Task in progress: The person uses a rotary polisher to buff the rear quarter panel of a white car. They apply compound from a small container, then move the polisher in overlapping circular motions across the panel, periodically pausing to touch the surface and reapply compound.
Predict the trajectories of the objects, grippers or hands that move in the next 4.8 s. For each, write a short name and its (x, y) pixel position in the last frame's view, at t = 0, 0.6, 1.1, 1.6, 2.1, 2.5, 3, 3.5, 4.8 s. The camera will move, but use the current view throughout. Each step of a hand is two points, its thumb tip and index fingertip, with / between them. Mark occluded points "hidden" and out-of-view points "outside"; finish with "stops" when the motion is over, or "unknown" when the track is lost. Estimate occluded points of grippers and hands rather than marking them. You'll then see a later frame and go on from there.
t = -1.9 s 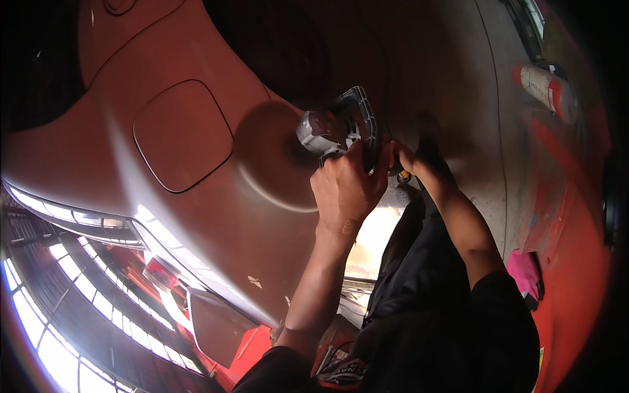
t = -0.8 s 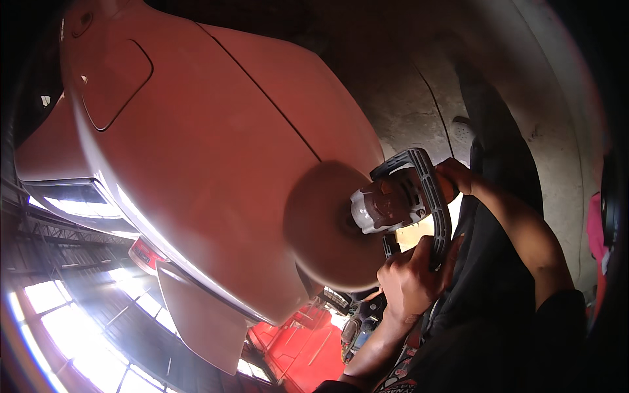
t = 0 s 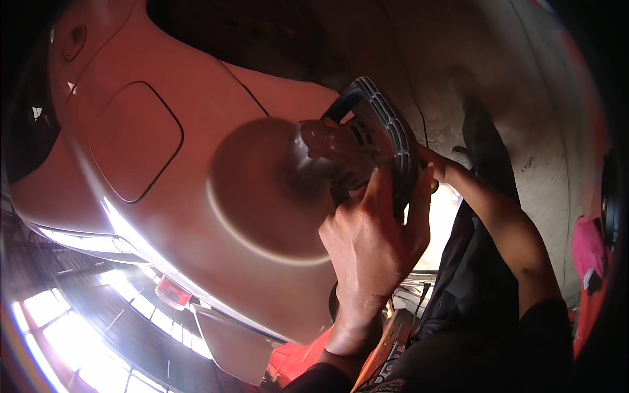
orange and grey rotary polisher: (336, 152) (335, 141) (395, 238) (395, 264) (369, 184) (305, 105) (388, 192) (411, 250) (415, 239)
left hand: (419, 174)/(399, 171) (426, 175)/(401, 192) (452, 292)/(433, 276) (443, 316)/(429, 313) (420, 275)/(402, 271) (378, 196)/(347, 202) (430, 291)/(413, 288) (428, 336)/(414, 334) (445, 308)/(431, 307)
right hand: (401, 136)/(385, 153) (410, 161)/(398, 167) (415, 225)/(408, 225) (418, 228)/(413, 227) (427, 155)/(425, 170) (424, 101)/(423, 122) (446, 193)/(440, 194) (453, 223)/(447, 213) (432, 249)/(430, 217)

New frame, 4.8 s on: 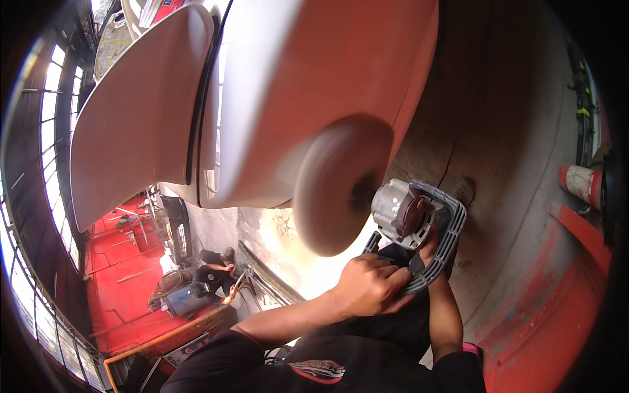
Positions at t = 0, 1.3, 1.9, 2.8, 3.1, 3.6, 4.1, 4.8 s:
orange and grey rotary polisher: (403, 213) (455, 28) (404, 192) (408, 140) (434, 10) (429, 28) (360, 213) (380, 65)
left hand: (407, 293)/(398, 281) (522, 77)/(498, 66) (379, 294)/(359, 279) (392, 234)/(376, 217) (467, 9)/(435, 5) (449, 94)/(412, 95) (336, 323)/(316, 319) (423, 155)/(363, 174)
right hand: (399, 239)/(401, 219) (497, 125)/(478, 125) (432, 228)/(426, 212) (471, 195)/(454, 186) (516, 91)/(501, 88) (545, 90)/(522, 102) (477, 277)/(504, 204) (534, 140)/(529, 101)

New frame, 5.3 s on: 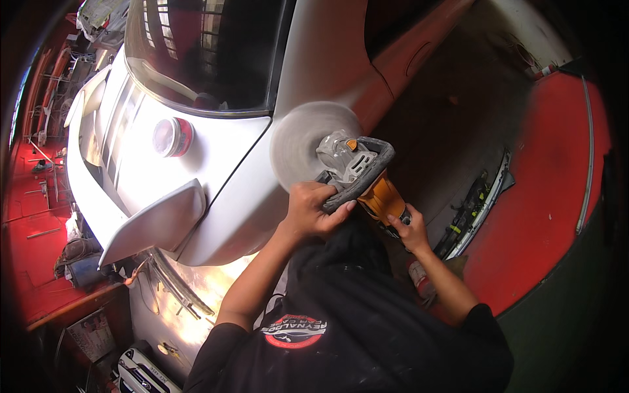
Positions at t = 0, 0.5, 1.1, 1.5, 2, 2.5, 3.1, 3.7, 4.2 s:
orange and grey rotary polisher: (349, 161) (355, 162) (350, 178) (352, 179) (345, 179) (340, 183) (350, 175) (366, 191) (367, 164)
left hand: (349, 205)/(327, 205) (359, 204)/(338, 206) (362, 219)/(349, 225) (371, 216)/(360, 221) (371, 212)/(360, 221) (369, 215)/(356, 228) (376, 230)/(353, 232) (368, 279)/(327, 278) (393, 229)/(355, 217)
right hand: (387, 217)/(393, 210) (398, 211)/(401, 203) (403, 205)/(407, 192) (407, 194)/(409, 178) (403, 183)/(401, 164) (400, 183)/(397, 162) (416, 198)/(419, 177) (422, 257)/(429, 229) (391, 234)/(385, 229)

